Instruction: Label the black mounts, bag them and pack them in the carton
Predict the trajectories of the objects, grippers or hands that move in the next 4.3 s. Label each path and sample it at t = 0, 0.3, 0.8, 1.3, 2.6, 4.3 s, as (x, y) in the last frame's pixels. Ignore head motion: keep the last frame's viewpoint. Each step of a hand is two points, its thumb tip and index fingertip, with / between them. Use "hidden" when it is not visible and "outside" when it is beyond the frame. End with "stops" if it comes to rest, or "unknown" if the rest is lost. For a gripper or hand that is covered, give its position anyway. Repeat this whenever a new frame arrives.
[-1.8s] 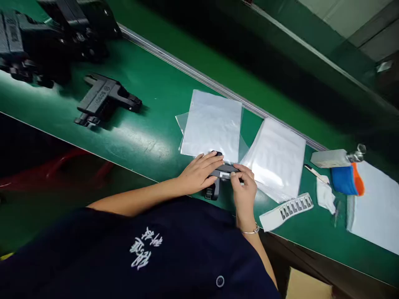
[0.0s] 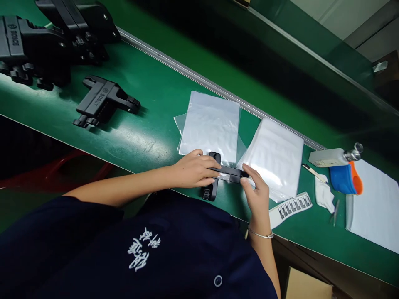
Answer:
black plastic mount: (220, 174) (225, 175) (223, 176) (260, 189) hidden (232, 194)
clear plastic bag: (210, 127) (210, 127) (210, 127) (205, 131) (208, 135) (224, 175)
small barcode label: (224, 177) (224, 179) (223, 183) (266, 189) hidden hidden
left hand: (213, 180)/(218, 178) (221, 184)/(225, 180) (202, 147)/(209, 140) (224, 176)/(232, 167) (213, 169)/(209, 175) (239, 184)/(239, 146)
right hand: (239, 177)/(239, 168) (230, 182)/(234, 166) (235, 190)/(240, 177) (273, 205)/(295, 196) unknown

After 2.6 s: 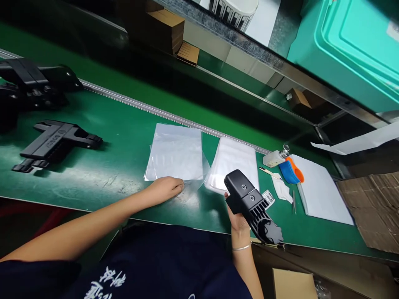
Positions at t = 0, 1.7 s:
clear plastic bag: (178, 158) (196, 191)
left hand: (182, 186)/(180, 193) (203, 192)/(200, 160)

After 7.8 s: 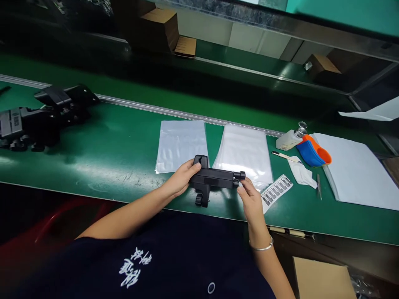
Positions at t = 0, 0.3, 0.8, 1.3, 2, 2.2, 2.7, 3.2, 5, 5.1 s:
black plastic mount: (213, 179) (218, 176) (213, 173) (215, 174) (199, 156) (200, 158) (218, 181) (215, 184) (179, 166) (181, 162)
left hand: (203, 163)/(206, 164) (206, 169)/(209, 161) (202, 168)/(205, 159) (202, 169)/(205, 157) (180, 140)/(192, 146) (181, 141)/(195, 148) (210, 182)/(218, 151) (209, 175)/(215, 155) (187, 152)/(183, 144) (205, 163)/(205, 155)
right hand: (239, 186)/(237, 180) (244, 177)/(239, 178) (239, 177)/(237, 174) (241, 175)/(237, 176) (202, 201)/(198, 187) (208, 198)/(213, 176) (237, 173)/(225, 172) (238, 181)/(231, 172) (262, 222)/(264, 226) (257, 220)/(259, 224)

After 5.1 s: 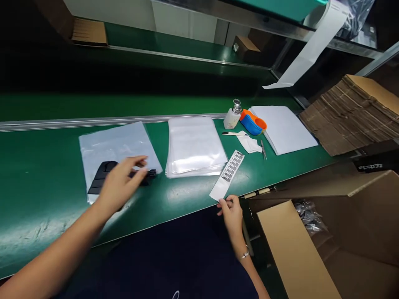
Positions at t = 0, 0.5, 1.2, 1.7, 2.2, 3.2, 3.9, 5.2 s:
black plastic mount: (112, 179) (121, 182) (121, 182) (122, 185) (134, 195) (131, 196) (147, 191) (175, 168)
clear plastic bag: (118, 152) (118, 152) (118, 152) (118, 152) (118, 152) (118, 152) (118, 152) (123, 160)
white strip of barcode labels: (227, 175) (231, 186) (233, 176) stops
small barcode label: (226, 179) (230, 187) (253, 168) (203, 171) (151, 193) (147, 195) (156, 190) (185, 171)
left hand: (146, 168)/(147, 160) (234, 189)/(233, 182) (235, 192)/(234, 170) (112, 177)/(124, 167) (136, 190)/(145, 176) (133, 199)/(143, 187) (146, 204)/(150, 199) (114, 196)/(129, 190)
right hand: (222, 199)/(226, 201) (233, 214)/(234, 212) (243, 186)/(252, 173) (206, 167)/(204, 171) (152, 186)/(156, 192) (150, 187)/(154, 193) (167, 188)/(163, 177) (196, 179)/(201, 162)

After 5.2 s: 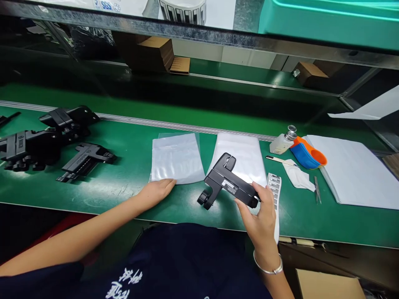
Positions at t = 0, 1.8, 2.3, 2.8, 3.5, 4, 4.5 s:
black plastic mount: (227, 182) hidden (202, 181) (180, 208) (210, 218) outside outside
clear plastic bag: (177, 159) (176, 166) (173, 170) (193, 210) (208, 220) outside outside
small barcode label: (229, 186) hidden (203, 181) hidden hidden hidden hidden
left hand: (165, 186)/(174, 184) (182, 188)/(185, 191) (181, 192)/(190, 186) (195, 201)/(212, 183) (215, 221)/(227, 172) (249, 214)/(250, 209) (259, 227)/(259, 227)

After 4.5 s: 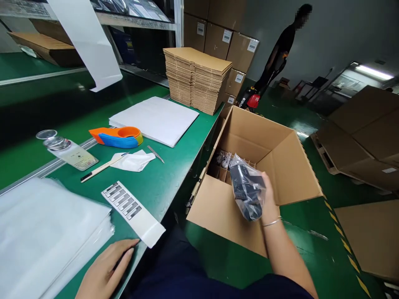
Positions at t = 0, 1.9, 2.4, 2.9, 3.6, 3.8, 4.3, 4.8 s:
left hand: (130, 253)/(137, 245) (114, 253)/(119, 247) unknown

